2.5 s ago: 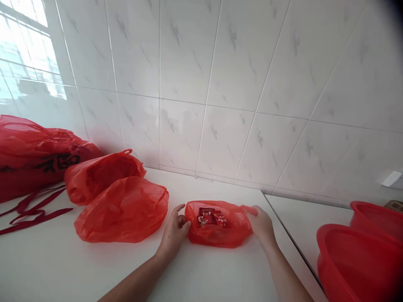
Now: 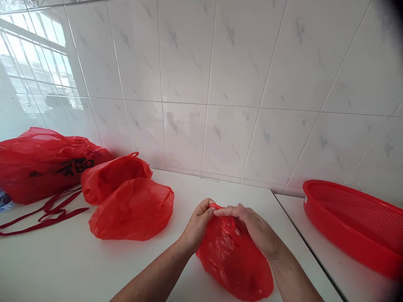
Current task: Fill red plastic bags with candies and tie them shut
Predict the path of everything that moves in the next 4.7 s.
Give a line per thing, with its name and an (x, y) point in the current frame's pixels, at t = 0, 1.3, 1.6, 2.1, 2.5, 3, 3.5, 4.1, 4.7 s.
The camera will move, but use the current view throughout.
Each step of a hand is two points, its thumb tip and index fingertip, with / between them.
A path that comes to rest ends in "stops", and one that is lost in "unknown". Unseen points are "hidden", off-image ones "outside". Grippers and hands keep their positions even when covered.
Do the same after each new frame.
small red plastic bag: (234, 256) (231, 241) (230, 242) (234, 243) (230, 248) (234, 254) (228, 253) (228, 253) (230, 250)
left hand: (219, 207)/(215, 214) (198, 248)/(200, 256) (202, 258)/(205, 219) (218, 210)/(217, 222) (220, 206)/(218, 213) (229, 233)/(228, 226) (221, 224)/(228, 223) (214, 228)/(217, 234) (218, 231)/(226, 231)
right hand: (234, 209)/(218, 214) (250, 209)/(245, 207) (248, 214)/(238, 214) (244, 205)/(235, 203) (227, 215)/(221, 215) (226, 214)/(226, 221) (227, 219)/(225, 222) (230, 227)/(223, 222) (227, 219)/(225, 218)

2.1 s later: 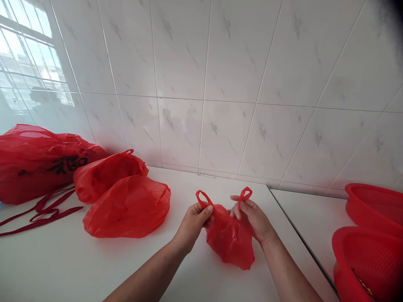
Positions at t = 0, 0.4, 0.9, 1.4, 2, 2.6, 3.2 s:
small red plastic bag: (229, 237) (226, 242) (229, 248) (224, 247) (224, 247) (226, 244) (230, 241)
left hand: (214, 206)/(213, 218) (216, 202)/(214, 209) (225, 228)/(224, 221) (217, 220)/(224, 218) (211, 224)/(213, 229) (214, 226)/(222, 226) (225, 249)/(234, 242)
right hand: (240, 200)/(231, 198) (223, 211)/(217, 211) (222, 209)/(222, 216) (223, 215)/(221, 217) (226, 222)/(219, 217) (223, 214)/(221, 214) (235, 208)/(234, 207)

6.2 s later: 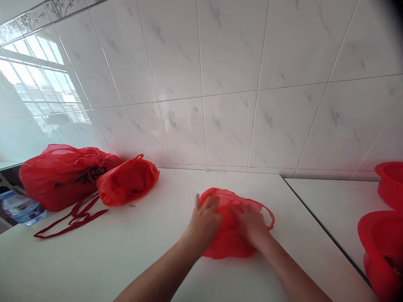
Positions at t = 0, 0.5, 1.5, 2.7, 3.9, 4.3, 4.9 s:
small red plastic bag: (229, 224) (232, 215) (233, 216) (236, 217) (239, 219) stops
handful of red and gold wrapped candies: (394, 264) (394, 264) (394, 264) (394, 264) hidden hidden outside
left hand: (210, 223)/(218, 225) (212, 219)/(218, 206) (206, 211)/(205, 211) (205, 206)/(204, 202) (208, 206)/(208, 204) (209, 207)/(209, 205) (219, 216)/(206, 193)
right hand: (232, 229)/(231, 209) (244, 214)/(239, 208) (239, 214)/(239, 201) unknown

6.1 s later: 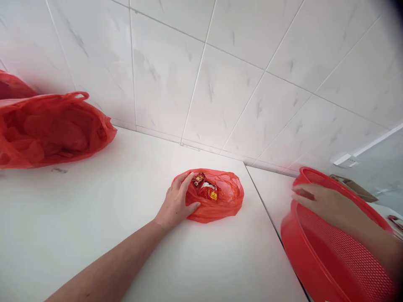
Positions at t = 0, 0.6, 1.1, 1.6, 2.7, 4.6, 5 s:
small red plastic bag: (211, 196) (213, 196) (213, 196) (212, 196) (227, 167) (205, 212) (203, 217)
small red and yellow wrapped candy: hidden hidden (322, 203) (253, 185) hidden hidden hidden

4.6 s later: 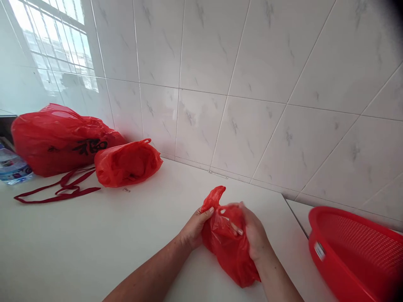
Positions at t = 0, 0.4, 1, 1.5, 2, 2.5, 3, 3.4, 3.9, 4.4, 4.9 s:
small red plastic bag: (232, 245) (230, 252) (230, 250) (232, 250) (231, 247) (224, 225) (218, 216) (220, 220) (221, 240) (226, 239) (225, 236)
left hand: (213, 208)/(220, 212) (227, 223)/(227, 214) (217, 208)/(221, 220) (225, 217)/(231, 219) (221, 214)/(227, 218) (200, 196)/(204, 204) (204, 199)/(205, 197) (211, 205)/(216, 206) (215, 206)/(215, 213) (224, 227)/(225, 226) (223, 220)/(230, 218)
right hand: (241, 203)/(229, 209) (226, 207)/(220, 211) (225, 215)/(215, 213) (231, 223)/(224, 216) (232, 213)/(231, 208) (254, 207)/(253, 204) (251, 210)/(247, 205) (243, 206)/(238, 207) (220, 221)/(215, 210) (226, 213)/(225, 220) (229, 215)/(226, 219)

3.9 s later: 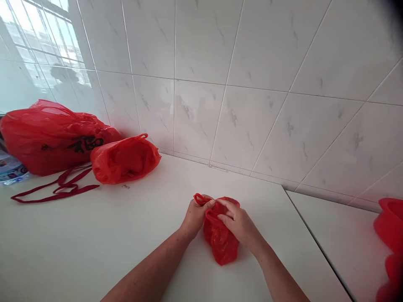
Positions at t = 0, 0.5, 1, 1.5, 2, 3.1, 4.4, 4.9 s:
small red plastic bag: (222, 232) (227, 231) (225, 228) (224, 229) (225, 228) (234, 231) hidden hidden
left hand: (215, 200)/(215, 206) (224, 220)/(225, 219) (223, 213)/(230, 211) (220, 216)/(224, 220) (222, 214)/(220, 221) (247, 250)/(237, 217) unknown
right hand: (220, 214)/(215, 204) (226, 206)/(225, 212) (229, 208)/(226, 212) (228, 220)/(224, 214) (227, 212)/(224, 213) (248, 202)/(245, 206) (240, 207)/(239, 209) (241, 208)/(239, 210)

